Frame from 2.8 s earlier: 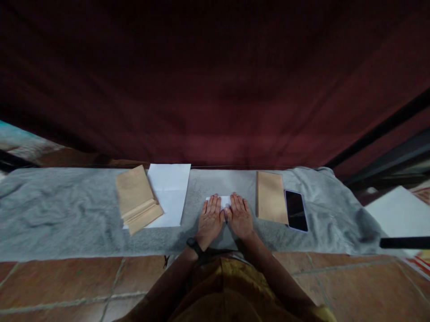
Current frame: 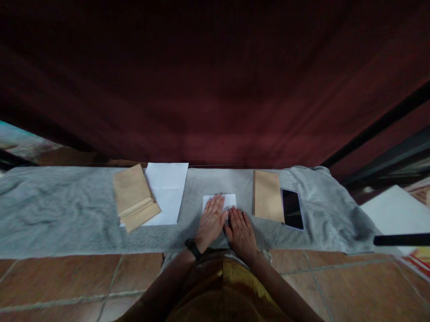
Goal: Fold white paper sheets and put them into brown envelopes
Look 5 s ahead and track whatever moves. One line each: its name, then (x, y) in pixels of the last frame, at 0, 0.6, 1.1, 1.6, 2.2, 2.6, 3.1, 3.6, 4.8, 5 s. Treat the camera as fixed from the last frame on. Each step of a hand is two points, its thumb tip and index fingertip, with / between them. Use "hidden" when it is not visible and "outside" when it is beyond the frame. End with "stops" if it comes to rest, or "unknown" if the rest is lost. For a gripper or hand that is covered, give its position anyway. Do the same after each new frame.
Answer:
left hand: (225, 213)/(223, 199) (227, 213)/(224, 197) (228, 213)/(225, 199) (221, 200)/(223, 195) (220, 213)/(226, 211) (222, 213)/(226, 205) (215, 209)/(212, 196) (212, 208)/(208, 195) (212, 214)/(215, 216) (206, 220)/(216, 219)
right hand: (228, 227)/(229, 213) (232, 235)/(232, 218) (232, 236)/(232, 219) (233, 235)/(232, 218) (244, 227)/(245, 210) (229, 221)/(226, 207) (228, 211)/(232, 198) (221, 214)/(222, 201) (241, 209)/(239, 197) (228, 215)/(225, 203)

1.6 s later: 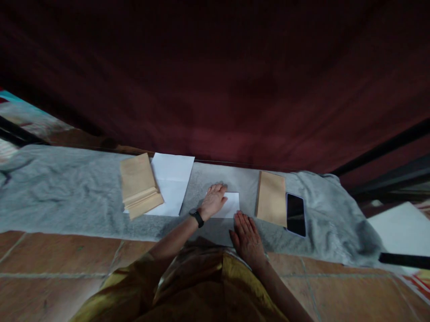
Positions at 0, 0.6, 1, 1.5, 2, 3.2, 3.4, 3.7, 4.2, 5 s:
left hand: (224, 197)/(226, 192) (222, 210)/(229, 209) (225, 210)/(229, 203) (218, 206)/(216, 192) (215, 204)/(212, 191) (214, 210)/(218, 212) (208, 215)/(217, 215) (217, 215)/(222, 201) (216, 211)/(218, 197) (238, 211)/(242, 200)
right hand: (233, 233)/(234, 216) (245, 227)/(249, 210) (231, 219)/(229, 205) (230, 209)/(235, 197) (223, 211)/(226, 198) (245, 209)/(243, 197) (231, 213)/(228, 201) (216, 207)/(215, 194) (223, 207)/(228, 194) (234, 216)/(235, 201)

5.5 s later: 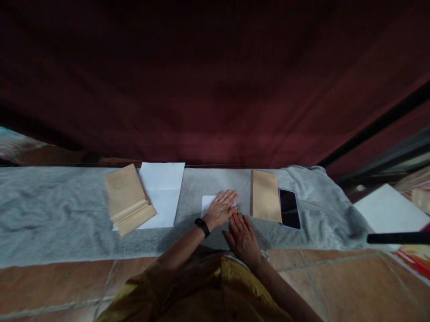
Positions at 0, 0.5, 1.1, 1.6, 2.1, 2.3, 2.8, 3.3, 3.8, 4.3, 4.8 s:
folded white paper sheet: (218, 207) (220, 208) (219, 208) (219, 209) (216, 196) (214, 200) (216, 209) stops
left hand: (236, 208)/(238, 197) (220, 198)/(221, 187) (202, 205)/(201, 194) (213, 222)/(217, 212) (204, 218)/(199, 203) (203, 221)/(203, 205) (225, 217)/(227, 205) (220, 212)/(215, 197) (219, 212)/(214, 197) (204, 203)/(204, 196) (209, 202)/(208, 202)
right hand: (227, 234)/(229, 217) (228, 235)/(228, 219) (229, 236)/(229, 219) (228, 201)/(226, 194) (228, 193)/(225, 192) (228, 206)/(221, 205) (231, 223)/(222, 215) (229, 229)/(223, 217) (222, 219)/(226, 204) (224, 218)/(230, 203) (216, 224)/(220, 205)

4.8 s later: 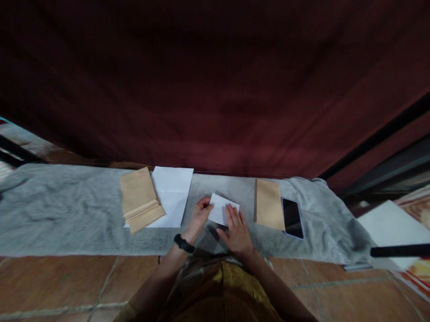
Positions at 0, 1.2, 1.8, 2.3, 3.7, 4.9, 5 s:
folded white paper sheet: (224, 210) (224, 215) (221, 216) (221, 219) (223, 212) stops
brown envelope: (138, 191) (138, 191) (138, 191) (137, 193) (193, 234) (200, 230) (200, 230)
left hand: (216, 204)/(215, 205) (214, 219)/(216, 209) (207, 210)/(213, 204) (150, 207)/(151, 202) (211, 258)/(211, 215) (220, 249)/(217, 214) (220, 250)/(218, 215)
right hand: (222, 227)/(226, 208) (234, 212)/(237, 200) (236, 214)/(235, 214) (237, 218)/(237, 219) (217, 226)/(213, 223) unknown

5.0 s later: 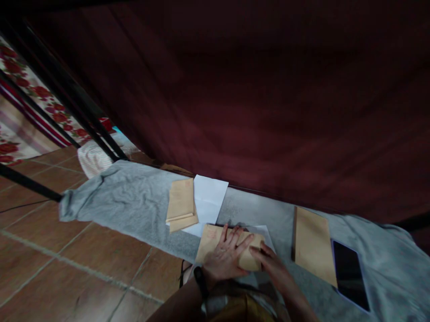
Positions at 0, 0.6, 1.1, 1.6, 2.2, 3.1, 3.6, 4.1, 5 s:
folded white paper sheet: (259, 236) (259, 236) (259, 236) (256, 239) (271, 229) (261, 243) (262, 239) hidden hidden
brown envelope: (230, 248) (242, 251) (245, 254) (223, 242) (222, 243) (226, 244) (237, 245) (240, 245) (250, 228)
left hand: (249, 278)/(251, 237) (236, 276)/(244, 238) (240, 275)/(250, 241) (222, 255)/(224, 227) (219, 258)/(222, 229) (222, 261)/(227, 228) (232, 262)/(237, 229) (234, 262)/(240, 230) (228, 241)/(220, 227)
right hand: (252, 251)/(248, 248) (263, 253)/(258, 253) (257, 250)/(252, 245) (266, 242)/(272, 235) (285, 238)/(282, 236) (273, 249)/(275, 258) (262, 250)/(259, 249) (262, 253)/(261, 252) (270, 241)/(266, 239)

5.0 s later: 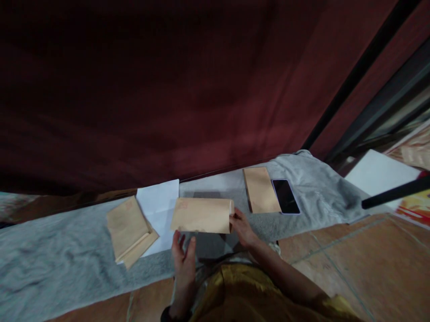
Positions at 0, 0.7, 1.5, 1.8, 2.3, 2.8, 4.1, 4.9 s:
brown envelope: (202, 216) (204, 210) (210, 207) stops
left hand: (190, 238)/(179, 230) (211, 224)/(208, 221) (204, 218)/(200, 205) (214, 205)/(211, 192) (221, 201)/(219, 190) (223, 229)/(222, 213) (220, 204)/(220, 193) (217, 235)/(220, 220)
right hand: (224, 215)/(223, 214) (225, 221)/(222, 216) (227, 222)/(220, 217) (225, 225)/(218, 218) (225, 224)/(218, 218) (222, 215)/(214, 208) (228, 239)/(218, 229) (229, 233)/(219, 230)

